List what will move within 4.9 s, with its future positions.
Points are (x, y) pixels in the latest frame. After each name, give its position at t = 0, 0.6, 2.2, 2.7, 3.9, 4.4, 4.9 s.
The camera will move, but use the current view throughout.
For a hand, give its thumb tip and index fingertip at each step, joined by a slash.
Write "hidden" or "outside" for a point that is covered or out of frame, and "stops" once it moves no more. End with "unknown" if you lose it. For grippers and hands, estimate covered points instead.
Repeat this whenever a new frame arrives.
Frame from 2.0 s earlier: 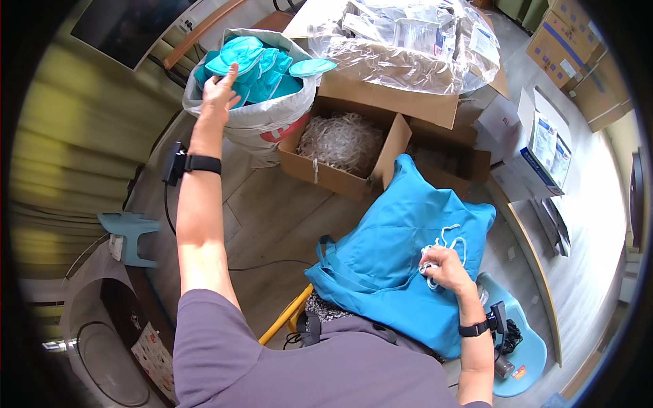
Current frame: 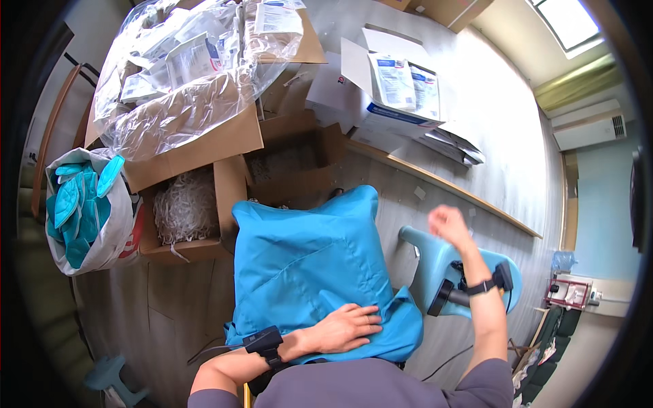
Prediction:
stack of white mask packets: (422, 90) (414, 87) (309, 317) (325, 344) (340, 348) (337, 336) (323, 327)
teal folded face mask: hidden hidden hidden hidden (345, 296) (310, 255) (304, 235)
left hand: (368, 342)/(380, 329) (398, 325)/(401, 322) (315, 285)/(303, 258) (326, 302)/(321, 296) (339, 355)/(327, 351) (319, 278)/(308, 252) (292, 259)/(306, 245)
right hand: (430, 219)/(429, 220) (414, 87)/(420, 87) (346, 302)/(338, 290) (364, 348)/(358, 336) (359, 255)/(366, 260) (343, 284)/(358, 281) (337, 278)/(338, 271)

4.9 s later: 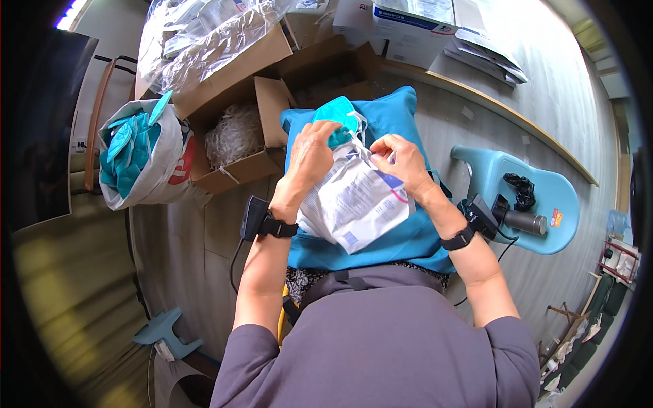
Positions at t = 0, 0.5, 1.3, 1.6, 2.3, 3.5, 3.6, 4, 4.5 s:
stack of white mask packets: (354, 200) (351, 200) (373, 212) (371, 218) (379, 205) (364, 199) (371, 208) (382, 213) (378, 221)
teal folded face mask: (337, 117) (324, 116) (323, 227) (330, 235) (327, 220) (328, 267) (317, 238) (321, 232) (323, 244)
teal folded face mask: hidden hidden hidden hidden hidden hidden (359, 158) (369, 168) (356, 163)
left hand: (327, 143)/(339, 128) (310, 116)/(317, 109) (358, 172)/(351, 170) (361, 181)/(357, 182) (342, 161)/(333, 160) (362, 209)/(348, 217) (348, 164)/(336, 168) (360, 176)/(353, 168) (365, 180)/(360, 180)
right hand: (374, 160)/(375, 153) (366, 160)/(363, 149) (368, 165)/(370, 159) (365, 171)/(371, 173) (365, 153)/(375, 149) (377, 143)/(392, 150) (374, 145)/(390, 150) (378, 154)/(384, 157) (367, 163)/(374, 166)

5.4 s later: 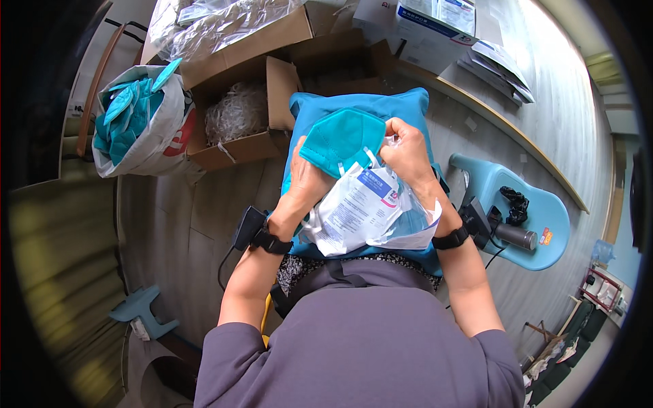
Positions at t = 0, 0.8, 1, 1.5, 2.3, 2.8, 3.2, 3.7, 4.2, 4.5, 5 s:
stack of white mask packets: (362, 209) (377, 226) (382, 225) (382, 226) (397, 204) (432, 185) (433, 182) (429, 202) (416, 213) (420, 217) (360, 128)
teal folded face mask: hidden (318, 198) (338, 231) (346, 229) (332, 226) (350, 220) stops
teal folded face mask: (343, 141) (365, 148) (371, 151) (383, 140) (361, 141) (352, 144) stops
left hand: (345, 157)/(337, 142) (377, 170)/(371, 174) (372, 171)/(364, 171) (378, 173)/(371, 174) (344, 159)/(343, 167) (365, 167)/(357, 151) (399, 183)/(383, 155) (386, 228)/(389, 198) (369, 243)/(380, 244) (379, 249)/(386, 242) (312, 151)/(301, 133)
right hand: (367, 137)/(377, 137) (393, 153)/(395, 158) (384, 152)/(388, 158) (394, 157)/(395, 160) (440, 130)/(447, 138) (474, 149)/(466, 157) (467, 157)/(464, 153) (429, 155)/(425, 143) (381, 178)/(379, 176) (386, 170)/(381, 175) (430, 117)/(395, 123)

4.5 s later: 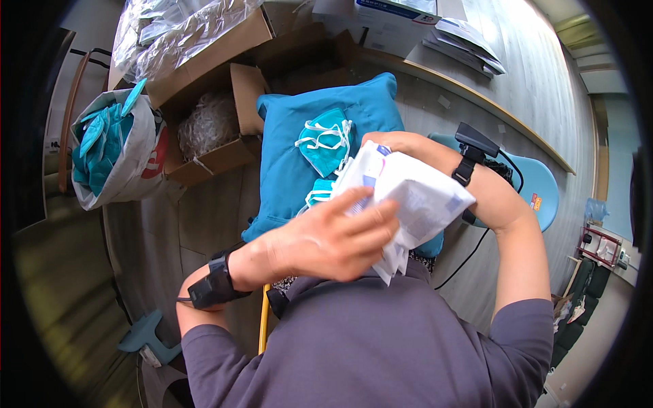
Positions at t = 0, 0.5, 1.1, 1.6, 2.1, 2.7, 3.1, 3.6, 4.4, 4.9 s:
stack of white mask packets: (403, 202) (330, 121) (320, 132) (307, 120) (232, 119) (238, 110) (298, 150) (209, 112) outside hidden
teal folded face mask: hidden (342, 156) (338, 148) (330, 155) (375, 178) (360, 202) stops
teal folded face mask: hidden hidden hidden hidden hidden (263, 134) (284, 118) (371, 157) (357, 189) (355, 145)
left hand: (364, 240)/(371, 232) (283, 151)/(270, 135) (249, 173)/(236, 153) (245, 162)/(235, 143) (180, 165)/(179, 149) (206, 160)/(221, 141) (233, 168)/(235, 146) (172, 154)/(168, 147) (141, 11)/(144, 22) (283, 99)/(297, 97)
right hand: (363, 160)/(359, 166) (400, 101)/(366, 112) (413, 115)/(356, 122) (364, 160)/(356, 136) (377, 153)/(374, 146) (311, 141)/(308, 128) (316, 147)/(320, 121) (384, 142)/(388, 128) (363, 178)/(369, 174) (380, 129)/(382, 122)

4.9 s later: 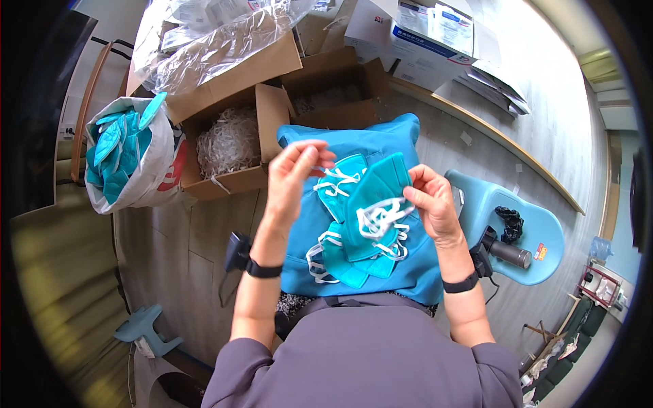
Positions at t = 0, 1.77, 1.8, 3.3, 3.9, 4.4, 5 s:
teal folded face mask: (377, 204) (391, 160) (392, 161) (400, 198) (409, 241) (393, 248) (368, 230)
left hand: (309, 148)/(323, 144) (396, 217)/(387, 211) (396, 218)/(389, 212) (393, 226)/(394, 245) (376, 230)/(389, 241) (346, 216)/(361, 209) (321, 207)/(332, 203)
right hand: (403, 191)/(406, 183) (419, 185)/(411, 177) (420, 184)/(411, 176) (432, 160)/(442, 180) (406, 178)/(427, 197) (409, 185)/(419, 184) (336, 187)/(342, 182)

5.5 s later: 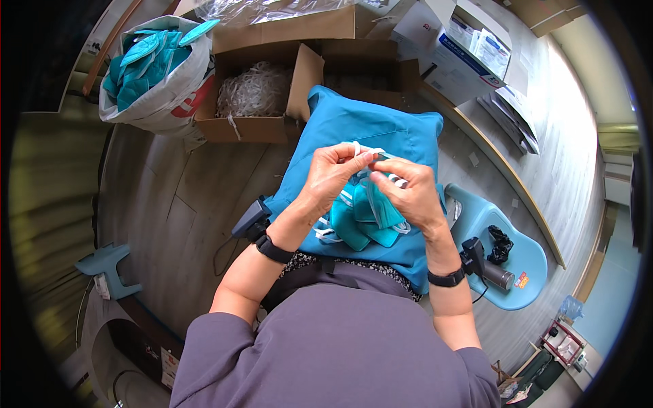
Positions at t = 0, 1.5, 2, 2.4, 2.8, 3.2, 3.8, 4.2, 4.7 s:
teal folded face mask: (363, 175) (401, 146) (410, 199) (402, 151) (425, 154) (430, 138) (404, 153) (416, 173) (430, 147)
teal folded face mask: (377, 226) (377, 226) (377, 226) (377, 226) (377, 226) (377, 226) (377, 226) (377, 226) (392, 188)
teal folded face mask: (387, 206) (394, 206) (415, 208) (415, 189) (433, 187) (440, 178) (431, 192) (439, 204) (438, 205)
left hand: (371, 151)/(375, 158) (389, 161)/(385, 188) (398, 144)/(397, 169) (398, 163)/(395, 180) (366, 213)/(362, 232) (342, 173)/(353, 181) (345, 58)/(337, 67) (345, 176)/(341, 164) (362, 175)/(375, 170)
right hand: (378, 175)/(376, 166) (379, 169)/(370, 159) (413, 133)/(417, 154) (414, 132)/(422, 141) (438, 144)/(441, 146) (463, 141)/(465, 167) (440, 176)/(449, 188) (460, 177)/(461, 170) (442, 157)/(432, 160)

